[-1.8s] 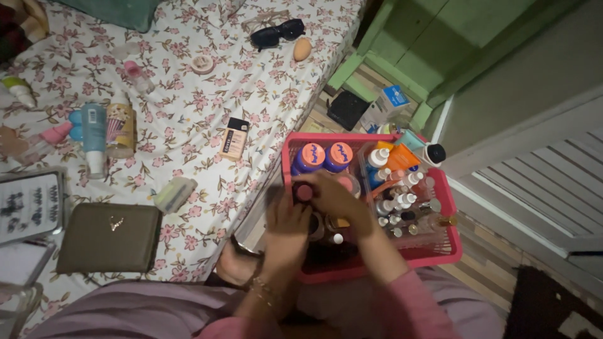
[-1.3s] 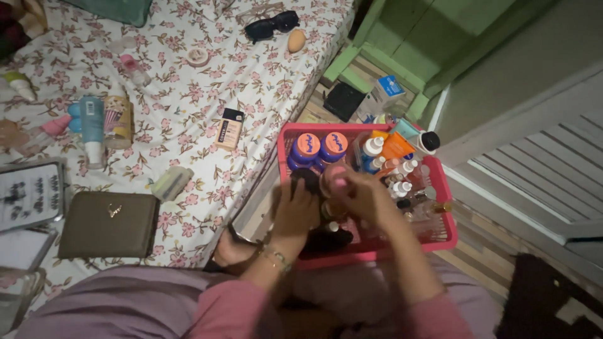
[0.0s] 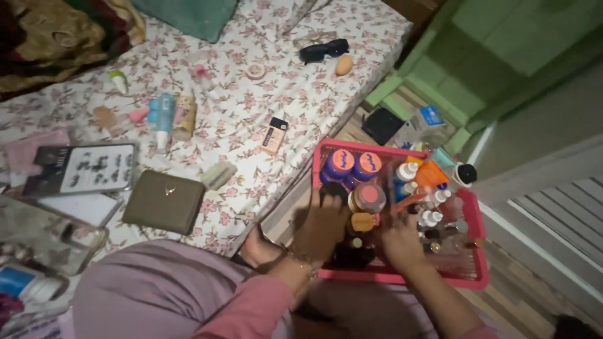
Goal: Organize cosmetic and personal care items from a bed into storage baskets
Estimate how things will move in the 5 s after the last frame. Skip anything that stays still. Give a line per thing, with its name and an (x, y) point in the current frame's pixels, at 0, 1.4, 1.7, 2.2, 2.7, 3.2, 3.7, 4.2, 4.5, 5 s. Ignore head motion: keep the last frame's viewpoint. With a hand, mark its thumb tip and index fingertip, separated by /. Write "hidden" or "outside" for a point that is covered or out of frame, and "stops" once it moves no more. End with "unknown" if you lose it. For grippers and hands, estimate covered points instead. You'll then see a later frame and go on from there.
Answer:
peach foundation bottle with black cap: (274, 136) (377, 212) (389, 220) hidden hidden hidden hidden hidden hidden hidden
olive wallet: (164, 202) (164, 202) (164, 202) (164, 202) (164, 202) (164, 202) (158, 190) (216, 132) (241, 122) (251, 124)
black MILAI eyelash pack: (80, 169) (80, 169) (80, 169) (80, 169) (80, 169) (80, 169) (80, 169) (93, 173) (111, 164) (60, 142)
left hand: (344, 218)/(344, 210) (389, 220)/(390, 196) (366, 239)/(369, 202) (359, 236)/(357, 230) (350, 231)/(348, 227) (161, 180)/(139, 161) (149, 196)/(140, 181) (77, 183)/(73, 187) (81, 173)/(73, 177) (3, 170)/outside
right hand: (378, 231)/(377, 232) (385, 225)/(392, 190) (394, 228)/(390, 204) (377, 240)/(375, 219) (372, 246)/(384, 224) (254, 202)/(252, 189) (141, 221)/(152, 169) (191, 119)/(225, 113) (222, 120)/(230, 96) (59, 145)/(66, 129)

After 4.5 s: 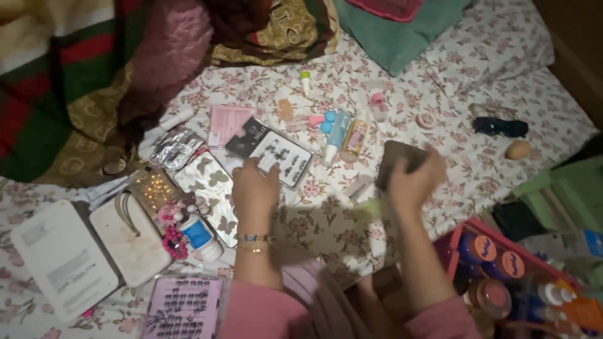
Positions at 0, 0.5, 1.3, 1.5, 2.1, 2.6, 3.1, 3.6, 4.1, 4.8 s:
black MILAI eyelash pack: (269, 153) (255, 124) (130, 178) (125, 181) (130, 176) (92, 198) (149, 163) (251, 163) (339, 160) (309, 187)
square pink eyelash packet: (231, 123) (231, 125) (230, 127) (233, 126) (278, 145) stops
clear pink lash case with white back: (250, 186) (250, 186) (250, 186) (250, 186) (250, 186) (248, 179) (296, 166) (334, 182) (351, 191) (340, 203)
lilac eyelash tray: (184, 307) (184, 307) (184, 307) (184, 307) (184, 307) (184, 307) (184, 307) (184, 307) (184, 307) (210, 313)
left hand: (273, 165)/(258, 161) (246, 150)/(210, 138) (133, 185)/(147, 191) (127, 191)/(146, 202) (125, 193)/(135, 196) (96, 210)/(82, 207) (139, 186)/(123, 172) (230, 161)/(211, 142) (361, 179)/(326, 156) (201, 269)/(166, 267)
right hand: (401, 164)/(424, 148) (287, 143)/(291, 127) (230, 129)/(260, 117) (239, 139)/(249, 125) (291, 143)/(293, 145) (257, 195)/(264, 193) (308, 171)/(314, 166) (359, 201)/(356, 195) (345, 228)/(362, 200) (331, 224)/(343, 224)

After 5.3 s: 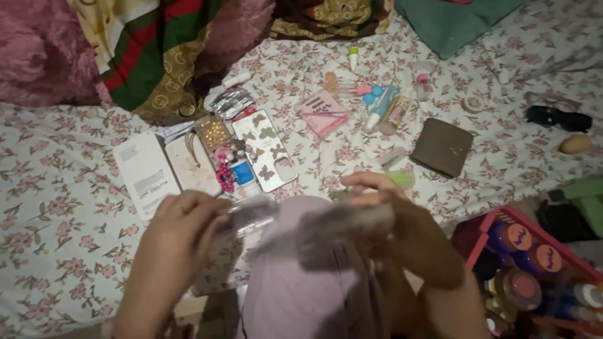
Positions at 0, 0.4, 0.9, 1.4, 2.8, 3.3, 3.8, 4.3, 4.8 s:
black MILAI eyelash pack: (316, 231) (373, 243) (457, 252) (474, 262) outside outside outside outside outside
clear pink lash case with white back: (363, 218) (422, 247) (477, 274) (489, 292) outside outside outside outside outside
lilac eyelash tray: (243, 218) (351, 201) (414, 199) hidden hidden hidden hidden hidden hidden
left hand: (223, 228)/(233, 205) (376, 212)/(369, 170) (419, 223)/(410, 205) (457, 258)/(449, 237) outside outside outside outside outside
right hand: (368, 230)/(350, 197) (423, 264)/(421, 242) (490, 278)/(474, 275) (508, 300)/(501, 287) outside outside outside outside outside

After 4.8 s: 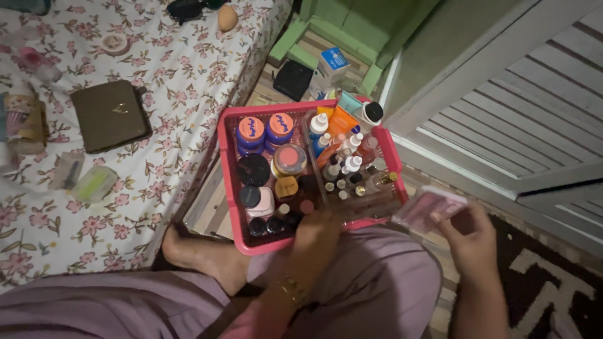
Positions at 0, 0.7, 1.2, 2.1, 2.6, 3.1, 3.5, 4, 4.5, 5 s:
clear pink lash case with white back: (432, 209) (328, 196) (318, 177) (294, 124) hidden hidden hidden hidden hidden hidden
small lime green case: (95, 184) (95, 184) (95, 184) (95, 184) (95, 184) (95, 184) (95, 184) (108, 176) (87, 178) (109, 175)
small clear plastic case: (68, 170) (68, 170) (68, 170) (68, 170) (68, 170) (68, 170) (62, 180) (98, 165) (85, 167) (64, 216)
left hand: (344, 227)/(340, 222) (288, 219)/(285, 204) (268, 193)/(266, 170) (228, 201)/(222, 175) (192, 190)/(195, 173) (57, 236)/(107, 191) outside (62, 184)/(52, 179) (46, 192)/(46, 183) outside
right hand: (430, 220)/(449, 202) (342, 194)/(343, 177) (335, 181)/(338, 149) (293, 108)/(303, 98) (266, 115)/(275, 120) (140, 229)/(117, 201) (82, 221)/(44, 193) (104, 193)/(94, 173) (60, 196)/(47, 170) outside

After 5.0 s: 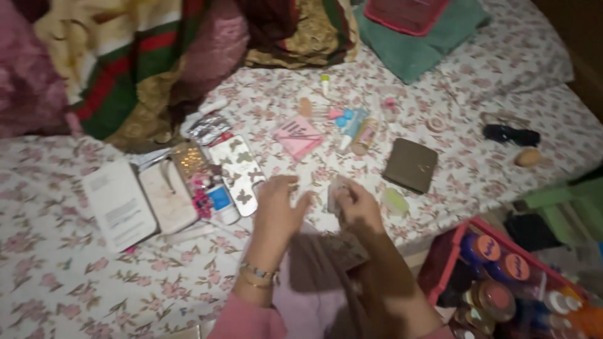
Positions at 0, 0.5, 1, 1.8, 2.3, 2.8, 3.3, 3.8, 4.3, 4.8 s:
small clear plastic case: (336, 195) (302, 172) hidden hidden (309, 193) stops
silver butterfly phone case: (239, 174) (239, 174) (258, 164) (280, 118) (262, 135) stops
cream phone case with strap: (168, 196) (168, 196) (168, 196) (137, 193) (109, 177) (104, 182) (131, 177) (97, 191) (97, 201) (97, 201)
eyeshadow palette: hidden hidden hidden (170, 181) (165, 181) (167, 179) (214, 164) (229, 179) (237, 178) (243, 192)
white bottle with blue label: (222, 202) (216, 202) (214, 223) (210, 231) stops
thin clear cosmetic tube: hidden hidden hidden hidden hidden hidden hidden (166, 240) (183, 225) (197, 207)
left hand: (310, 193)/(296, 178) (215, 214)/(201, 188) (214, 213)/(206, 191) (145, 214)/(134, 190) (118, 193)/(101, 171) (107, 196)/(92, 179) (142, 208)/(138, 188) (101, 226)/(96, 207) (180, 238)/(176, 226) (189, 217)/(187, 209)
right hand: (335, 192)/(338, 178) (274, 177)/(288, 153) (258, 163)/(256, 154) (269, 143)/(275, 117) (181, 191)/(177, 174) (176, 206)/(180, 176) (228, 180)/(232, 160) (235, 201)/(253, 181) (246, 198)/(257, 183) (256, 211)/(264, 188)

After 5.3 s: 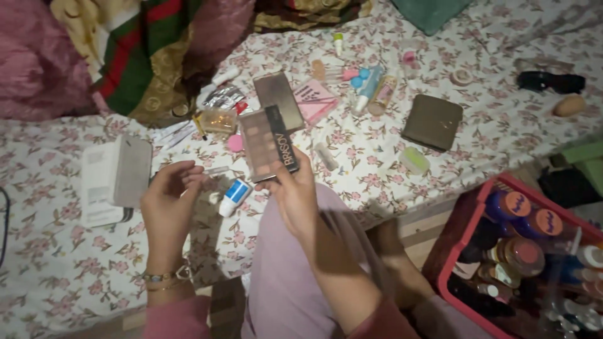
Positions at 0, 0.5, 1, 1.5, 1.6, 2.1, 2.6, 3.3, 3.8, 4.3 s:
eyeshadow palette: (269, 143) (276, 134) (286, 133) (224, 193) (214, 210) (237, 212) (390, 202) outside outside outside
thin clear cosmetic tube: (213, 173) (189, 207) (194, 209) (194, 209) (194, 209) (194, 209) (194, 209) hidden hidden hidden
left hand: (203, 183)/(192, 164) (159, 192)/(152, 183) (130, 207)/(123, 206) (164, 215)/(156, 211) (167, 215)/(158, 208) (191, 200)/(205, 200) (354, 211)/(347, 201) (455, 235)/(463, 232) outside outside
right hand: (275, 163)/(288, 147) (274, 155)/(297, 140) (290, 158)/(310, 146) (244, 191)/(245, 172) (229, 202)/(233, 192) (270, 192)/(264, 201) (410, 216)/(414, 204) outside outside outside

